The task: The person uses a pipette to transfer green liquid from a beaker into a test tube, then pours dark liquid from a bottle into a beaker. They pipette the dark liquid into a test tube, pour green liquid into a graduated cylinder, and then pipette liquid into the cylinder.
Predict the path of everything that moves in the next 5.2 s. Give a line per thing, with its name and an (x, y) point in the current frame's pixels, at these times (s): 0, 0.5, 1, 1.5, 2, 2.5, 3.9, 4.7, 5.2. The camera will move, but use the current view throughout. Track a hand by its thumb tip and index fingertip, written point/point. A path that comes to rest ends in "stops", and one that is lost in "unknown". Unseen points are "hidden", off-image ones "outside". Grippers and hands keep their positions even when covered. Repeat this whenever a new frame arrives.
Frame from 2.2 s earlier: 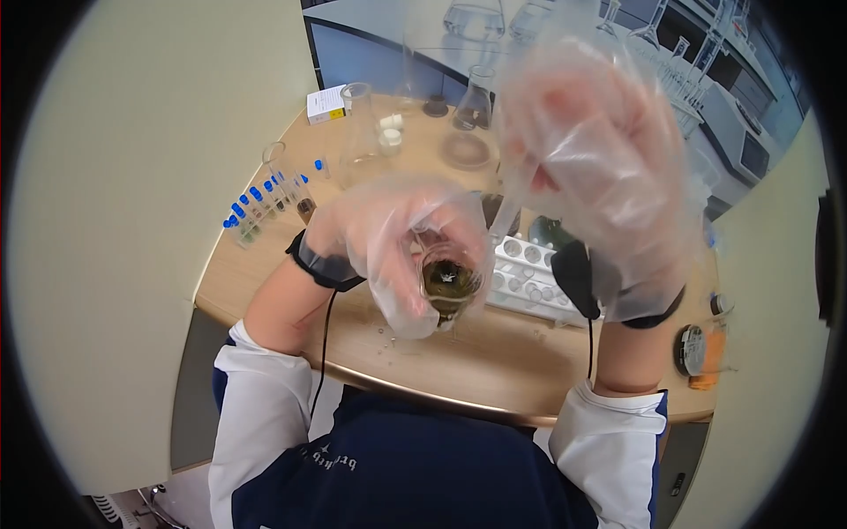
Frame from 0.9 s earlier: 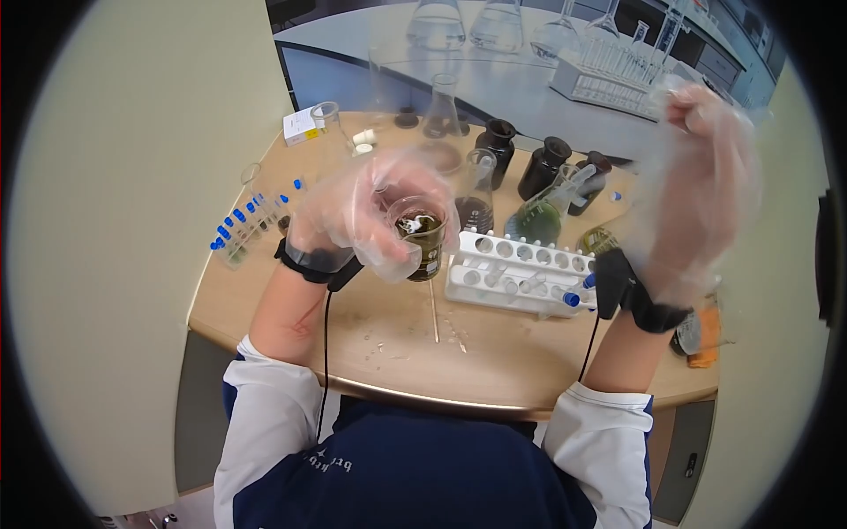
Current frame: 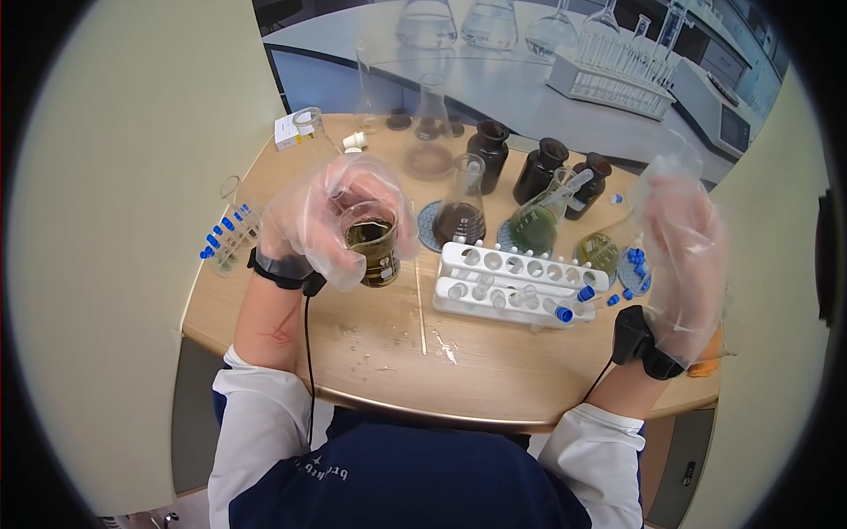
small glass beaker of olive liquid: (373, 245) (380, 246) (380, 248) (369, 250) (416, 246) (438, 246) (471, 252) (473, 246) (672, 244)
left hand: (358, 283)/(394, 245) (366, 288)/(399, 249) (361, 289)/(405, 250) (339, 289)/(401, 248) (401, 293)/(439, 248) (438, 288)/(456, 251) (423, 278)/(449, 233) (240, 172)/(251, 153) (323, 234)/(324, 221)
right hand: (660, 204)/(656, 184) (643, 215)/(641, 187) (639, 206)/(638, 194) (636, 210)/(635, 194) (651, 199)/(649, 189) (612, 223)/(620, 213) (458, 295)/(476, 220) (461, 283)/(474, 224) (665, 264)/(693, 231)

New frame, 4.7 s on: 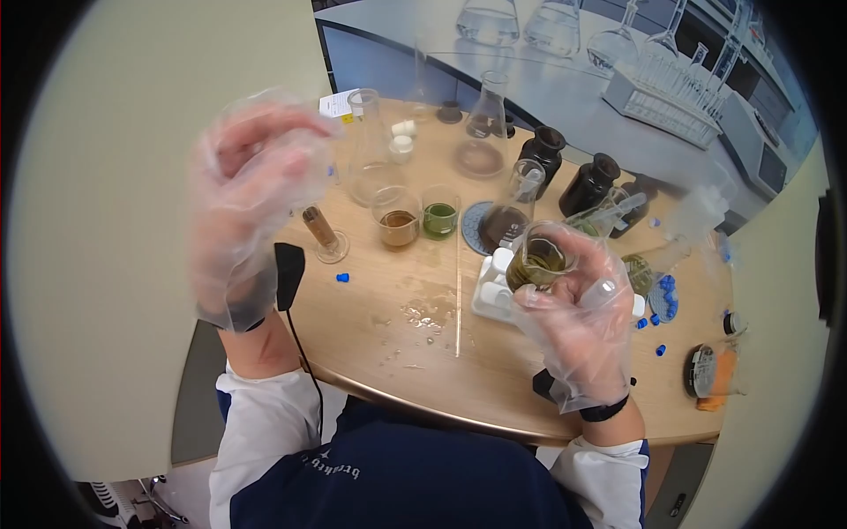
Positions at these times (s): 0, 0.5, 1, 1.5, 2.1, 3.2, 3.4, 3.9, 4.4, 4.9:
small glass beaker of olive liquid: (540, 261) (714, 283) (770, 380) (762, 374) (762, 374) (500, 306) (476, 303) (440, 274) (432, 223) (441, 223)
clear plastic pipette: (601, 292) hidden hidden hidden hidden (557, 310) (517, 319) hidden hidden hidden
left hand: (308, 150)/(319, 130) (384, 227)/(384, 213) (424, 249)/(421, 226) (423, 243)/(422, 227) (426, 248)/(425, 230) (462, 334)/(490, 311) (464, 336)/(493, 305) (442, 333)/(466, 269) (438, 256)/(452, 216) (448, 255)/(457, 218)
right hand: (523, 297)/(543, 239) (706, 301)/(734, 273) (760, 383)/(772, 377) (753, 382)/(768, 372) (757, 381)/(774, 370) (508, 334)/(496, 277) (472, 345)/(468, 283) (717, 284)/(722, 250) (680, 275)/(687, 249) (664, 268)/(664, 253)

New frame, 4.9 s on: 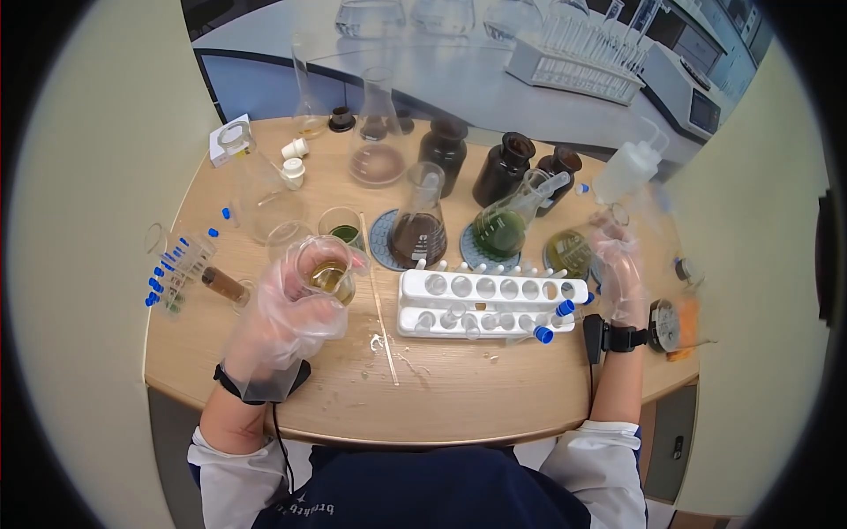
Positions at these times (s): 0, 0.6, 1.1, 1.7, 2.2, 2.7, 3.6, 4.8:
small glass beaker of olive liquid: (327, 271) (325, 285) (353, 329) (379, 352) (398, 357) (399, 361) (405, 360) (397, 360)
clear plastic pipette: hidden hidden hidden (486, 383) (482, 384) (477, 391) (469, 395) (460, 395)
conical flask of yellow-green liquid: (573, 247) (599, 245) (583, 344) (484, 326) (482, 324) (478, 322) (473, 323) (470, 322)
clear plastic pipette: hidden hidden hidden (416, 313) (417, 323) (412, 335) (408, 342) (408, 333)
left hand: (341, 309)/(346, 258) (340, 330)/(349, 273) (362, 385)/(378, 324) (371, 404)/(401, 346) (388, 413)/(417, 343) (397, 408)/(419, 343) (400, 402)/(417, 337) (402, 401)/(425, 338)
right hand: (602, 242)/(599, 224) (630, 232)/(630, 218) (609, 338)/(616, 263) (468, 379)/(488, 329) (472, 377)/(488, 338) (474, 371)/(479, 341) (491, 361)/(486, 343) (493, 346)/(477, 342)

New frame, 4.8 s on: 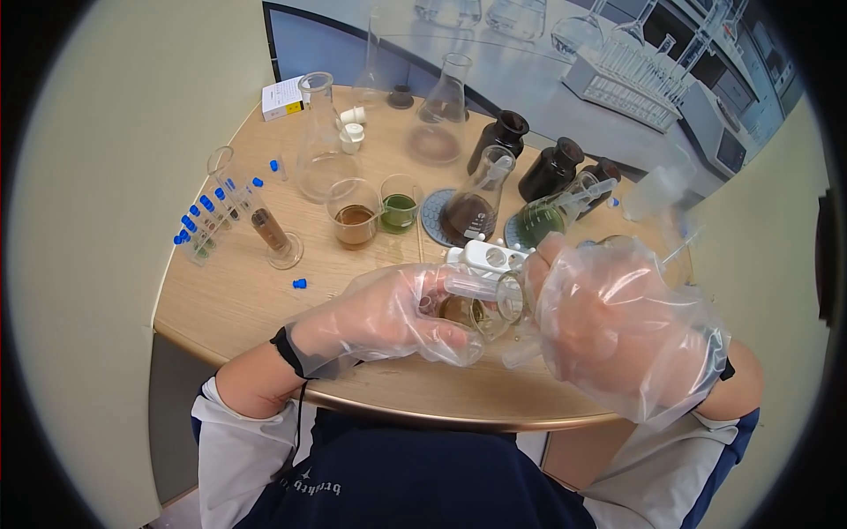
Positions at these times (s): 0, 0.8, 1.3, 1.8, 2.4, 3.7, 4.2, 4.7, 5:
small glass beaker of olive liquid: (472, 315) (471, 316) (470, 316) (470, 316) (474, 315) (386, 222) (352, 205) (386, 226) (439, 258)
clear plastic pipette: (528, 352) (524, 356) (523, 356) (523, 356) (529, 355) hidden hidden hidden (725, 333)
conical flask of yellow-green liquid: (529, 294) (528, 299) (527, 299) (526, 298) (534, 292) (628, 254) (605, 252) stops
left hand: (480, 351)/(495, 299) (477, 353)/(491, 298) (475, 355)/(493, 299) (471, 354)/(488, 300) (470, 355)/(486, 298) (363, 221)/(411, 218) (313, 199)/(385, 204) (379, 201)/(407, 220) (446, 292)/(451, 252)
right hand: (559, 310)/(554, 300) (558, 317)/(551, 290) (562, 322)/(557, 296) (562, 322)/(552, 289) (549, 311)/(537, 267) (654, 229)/(662, 213) (634, 240)/(650, 222) (765, 291)/(748, 263) (789, 368)/(736, 300)

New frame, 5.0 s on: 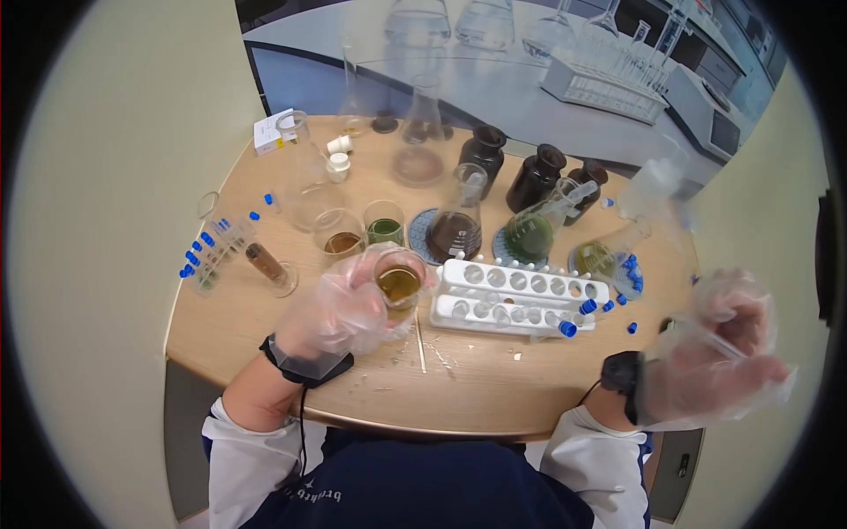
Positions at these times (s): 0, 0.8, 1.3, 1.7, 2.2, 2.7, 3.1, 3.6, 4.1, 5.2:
small glass beaker of olive liquid: (400, 282) (423, 307) (400, 303) (383, 274) (359, 244) (392, 293) (387, 274) (377, 257) (383, 258) (374, 256)
clear plastic pipette: (708, 337) (411, 274) (563, 253) (650, 240) (693, 233) (639, 231) (631, 229) (648, 206) hidden (570, 77)
dark brown glass bottle: (536, 179) (536, 179) (536, 179) (536, 179) (536, 179) (536, 179) (536, 179) (536, 179) (536, 179) (549, 131)
left hand: (400, 314)/(417, 274) (406, 326)/(430, 283) (412, 340)/(415, 296) (406, 312)/(396, 268) (384, 277)/(377, 238) (396, 336)/(409, 280) (388, 320)/(405, 263) (382, 303)/(390, 244) (383, 303)/(398, 243) (372, 297)/(387, 241)
right hand: (786, 372)/(721, 298) (423, 248)/(459, 257) (646, 253)/(613, 261) (704, 211)/(662, 212) (654, 218)/(646, 215) (608, 214)/(618, 219) (607, 212)/(614, 213) (622, 202)/(628, 188) (561, 141)/(574, 130) (559, 98)/(575, 100)

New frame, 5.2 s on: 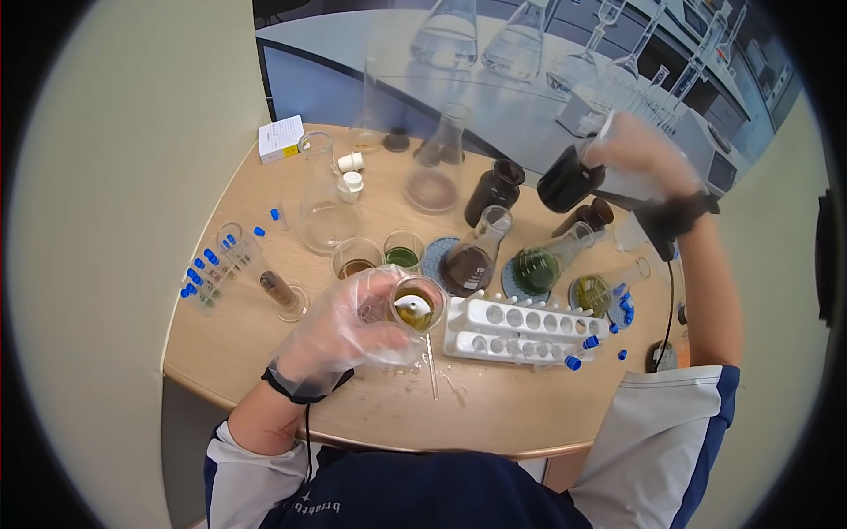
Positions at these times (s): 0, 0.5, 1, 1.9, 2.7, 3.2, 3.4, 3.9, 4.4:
small glass beaker of olive liquid: (416, 305) (335, 273) (338, 266) (358, 270) (362, 274) (362, 264) (362, 264) (420, 335) (455, 369)
clear plastic pipette: (603, 132) (662, 170) (409, 424) hidden hidden hidden hidden hidden hidden
dark brown glass bottle: (572, 177) (566, 238) (406, 402) (416, 375) (416, 375) (410, 372) (411, 376) (514, 397) (533, 376)
left hand: (416, 347)/(425, 289) (362, 311)/(352, 260) (343, 301)/(353, 249) (358, 310)/(370, 247) (379, 308)/(372, 267) (366, 300)/(375, 251) (363, 302)/(378, 255) (410, 371)/(431, 322) (439, 400)/(462, 359)
right hand: (592, 152)/(603, 153) (618, 205)/(627, 173) (406, 429)/(424, 397) (433, 431)/(450, 356) (417, 420)/(418, 334) (398, 411)/(400, 346) (399, 407)/(404, 350) (485, 437)/(506, 371) (531, 411)/(542, 339)

